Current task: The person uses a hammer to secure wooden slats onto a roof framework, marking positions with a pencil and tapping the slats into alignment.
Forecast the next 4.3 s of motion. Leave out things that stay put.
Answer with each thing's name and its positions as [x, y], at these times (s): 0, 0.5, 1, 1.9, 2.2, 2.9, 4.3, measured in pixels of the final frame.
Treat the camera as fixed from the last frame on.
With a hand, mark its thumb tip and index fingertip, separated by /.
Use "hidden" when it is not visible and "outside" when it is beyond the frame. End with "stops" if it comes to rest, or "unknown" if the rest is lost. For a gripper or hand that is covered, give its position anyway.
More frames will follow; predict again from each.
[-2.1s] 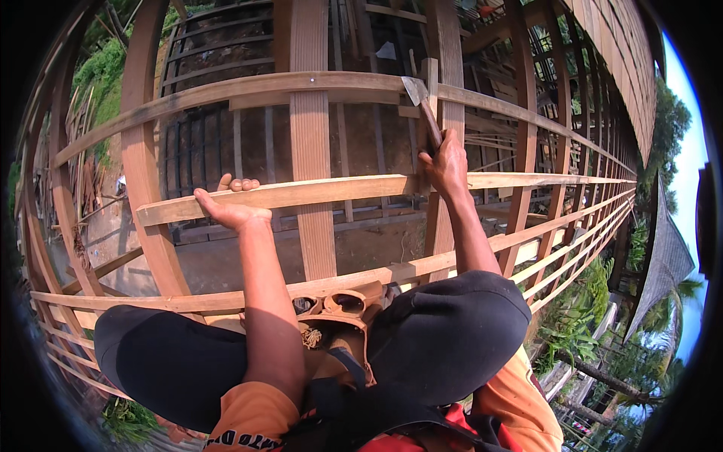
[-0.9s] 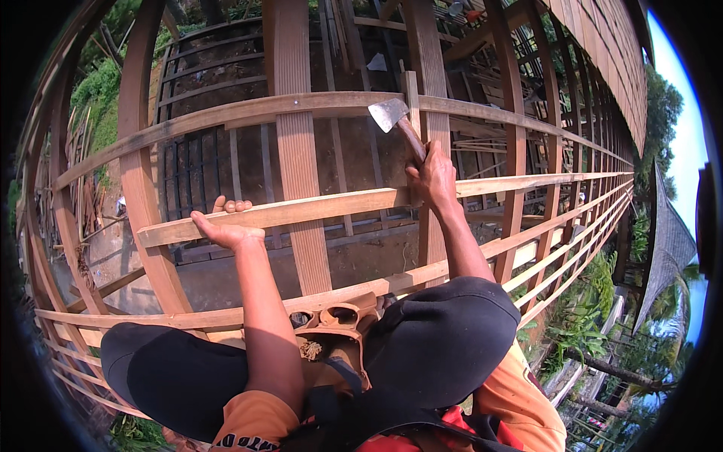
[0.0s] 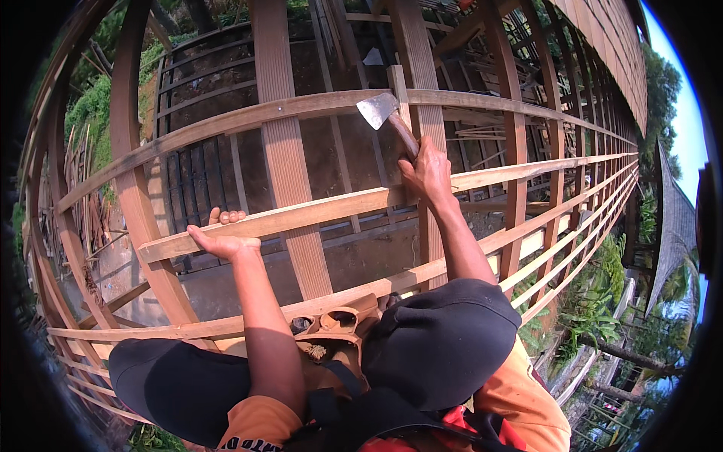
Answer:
hatchet-style hammer with wooden handle: [395, 124] [399, 120] [332, 130] [210, 217] [206, 219] [212, 218] [554, 174]
short wooden spacer stick: [402, 107] [397, 113] [318, 115] [206, 204] [209, 209] [215, 209] [211, 227]
long light wooden slat: [364, 202] [364, 200] [347, 204] [365, 197] [355, 193] [353, 190] [361, 189]
left hand: [184, 229]/[217, 212] [182, 228]/[212, 211] [181, 229]/[213, 213] [198, 214]/[217, 203] [195, 211]/[210, 200] [204, 207]/[218, 202] [191, 212]/[193, 216]
right hand: [405, 159]/[422, 150] [391, 156]/[418, 150] [347, 171]/[362, 153] [251, 231]/[250, 210] [244, 229]/[245, 210] [243, 236]/[249, 214] [532, 189]/[537, 179]

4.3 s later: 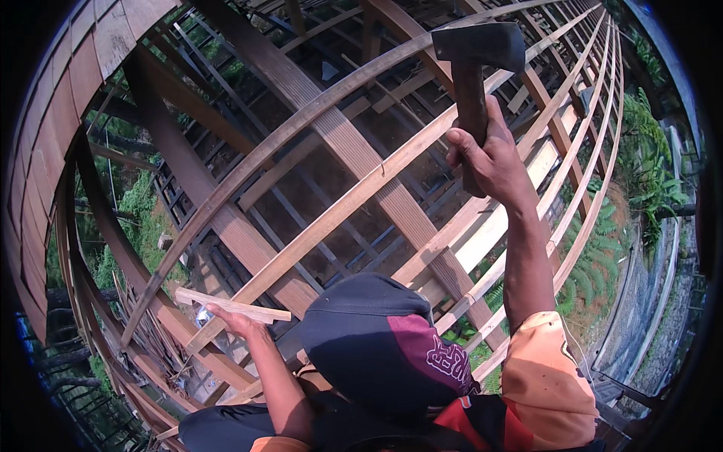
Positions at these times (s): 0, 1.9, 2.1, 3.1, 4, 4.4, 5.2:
hatchet-style hammer with wooden handle: [471, 90] [424, 178] [563, 197] [539, 174] [403, 186] [496, 127] [405, 197]
right hand: [450, 129]/[460, 109] [423, 209]/[433, 180] [493, 201]/[522, 166] [495, 191]/[500, 162] [416, 212]/[416, 178] [474, 139]/[468, 144] [415, 228]/[423, 194]

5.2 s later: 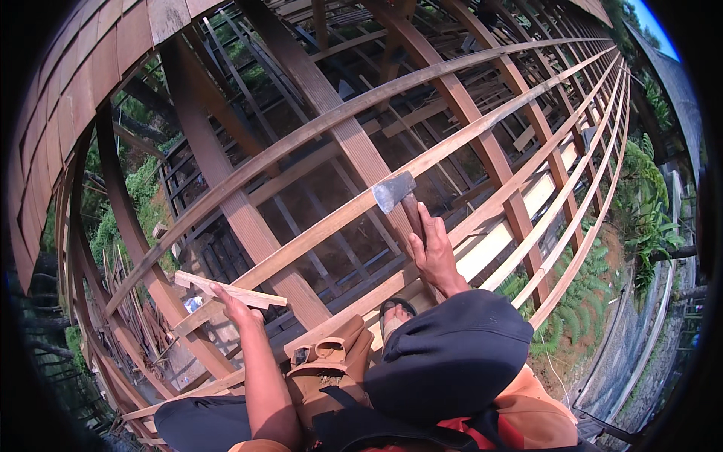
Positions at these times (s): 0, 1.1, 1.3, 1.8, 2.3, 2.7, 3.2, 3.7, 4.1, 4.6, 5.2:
hatchet-style hammer with wooden handle: [407, 206] [429, 207] [450, 186] [340, 251] [480, 156] [351, 258] [514, 166] [328, 268] [483, 157] [314, 304] [449, 249]
short wooden spacer stick: [230, 292] [107, 349] [109, 379] [110, 363] [111, 379] [117, 390] [116, 387] [114, 342] [111, 371] [111, 351] [124, 350]
left hand: [211, 283]/[225, 288] [132, 342]/[135, 328] [125, 374]/[125, 357] [121, 358]/[124, 339] [117, 380]/[117, 362] [120, 384]/[119, 364] [120, 383]/[120, 363] [120, 340]/[125, 322] [117, 365]/[119, 346] [119, 354]/[122, 335] [127, 346]/[129, 328]
right hand: [413, 236]/[424, 204] [422, 230]/[418, 201] [453, 204]/[450, 188] [367, 268]/[354, 243] [473, 170]/[472, 153] [366, 271]/[372, 265] [502, 165]/[500, 171] [345, 284]/[341, 261] [486, 162]/[474, 164] [344, 302]/[336, 284] [450, 274]/[463, 257]

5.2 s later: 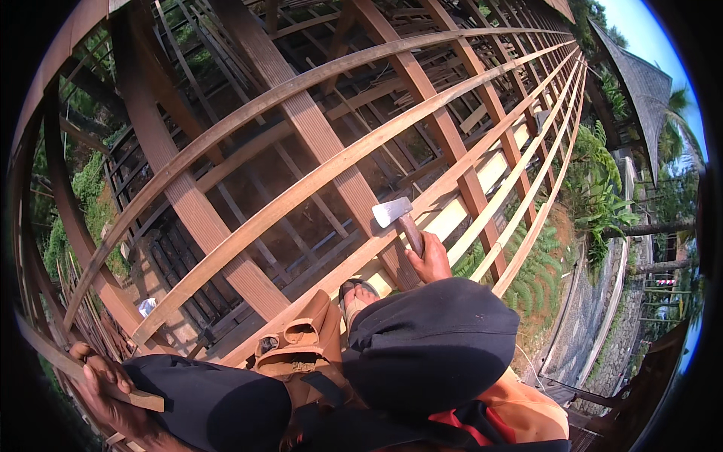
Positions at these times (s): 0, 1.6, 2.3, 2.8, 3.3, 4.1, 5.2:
hatchet-style hammer with wooden handle: [404, 226] [381, 227] stops
short wooden spacer stick: [81, 371] [243, 172] [274, 139] [268, 140] [268, 140] [273, 132] [275, 134]
long light wooden slat: [287, 201] [287, 201] [287, 201] [287, 201] [287, 201] [280, 211] [276, 211]
red pencil: hidden hidden [462, 185] [409, 164] [365, 140] [302, 144] [319, 131]
left hand: [84, 365]/[82, 342] [254, 163]/[248, 174] [289, 135]/[287, 145] [261, 162]/[248, 167] [175, 313]/[213, 297] [163, 307]/[183, 273] [162, 308]/[178, 274]
right hand: [407, 251]/[419, 234] [607, 367]/[597, 350] [453, 215]/[450, 203] [405, 193]/[406, 186] [371, 144]/[360, 134] [288, 165]/[300, 149] [295, 160]/[317, 136]

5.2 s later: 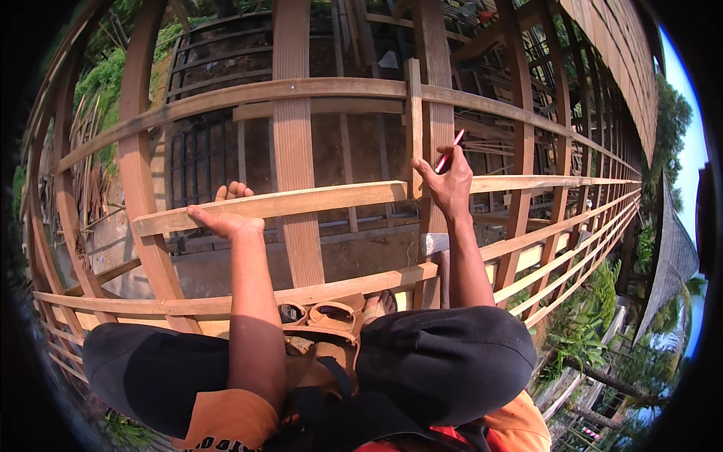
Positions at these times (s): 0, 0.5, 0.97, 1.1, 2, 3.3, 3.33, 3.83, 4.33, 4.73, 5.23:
red pencil: [450, 151] [490, 188] [486, 177] [485, 179] [459, 165] [591, 417] [593, 421] hidden hidden hidden hidden
left hand: [187, 213]/[224, 189] [184, 216]/[223, 193] [182, 214]/[219, 191] [182, 214]/[218, 191] [180, 214]/[219, 191] [302, 360]/[292, 361] [307, 363]/[297, 363] [317, 332]/[319, 326] [316, 329]/[315, 324] [315, 336]/[311, 332] [312, 344]/[303, 339]
right hand: [415, 161]/[443, 153] [507, 186]/[494, 181] [487, 174]/[487, 172] [487, 175]/[486, 174] [456, 162]/[458, 165] [550, 418]/[586, 410] [555, 423]/[586, 417] unknown

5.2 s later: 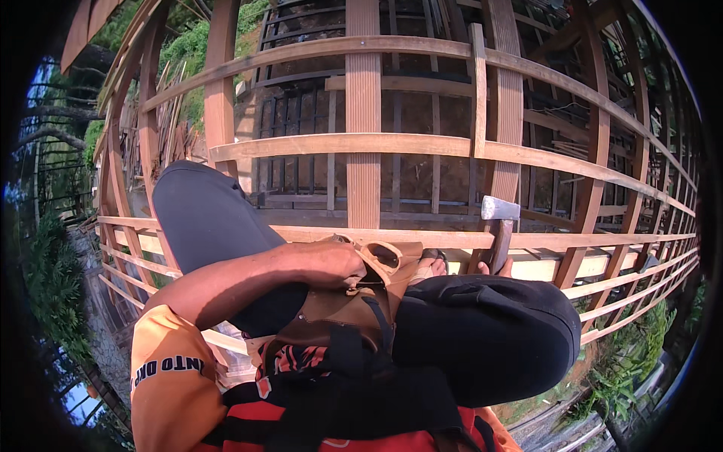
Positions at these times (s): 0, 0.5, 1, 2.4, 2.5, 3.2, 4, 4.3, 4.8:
hatchet-style hammer with wooden handle: [502, 229] [511, 231] [513, 228] [513, 217] [513, 217] [513, 219] [524, 236] [532, 243] [572, 247]
small metal nail: hidden hidden hidden hidden hidden hidden [458, 169] [494, 172] [515, 151]
left hand: [357, 282]/[350, 276] [357, 289]/[360, 283] [362, 282]/[363, 279] [368, 281]/[372, 271] [369, 280]/[372, 270] [367, 275]/[370, 268] [471, 160]/[469, 139] [506, 171]/[506, 167] [528, 159]/[522, 155]
right hand: [484, 265]/[504, 260] [488, 263]/[507, 262] [489, 248]/[507, 246] [483, 216]/[501, 215] [483, 215]/[501, 214] [485, 220]/[503, 219] [480, 259]/[498, 262] [482, 258]/[495, 263] [504, 253]/[508, 243]

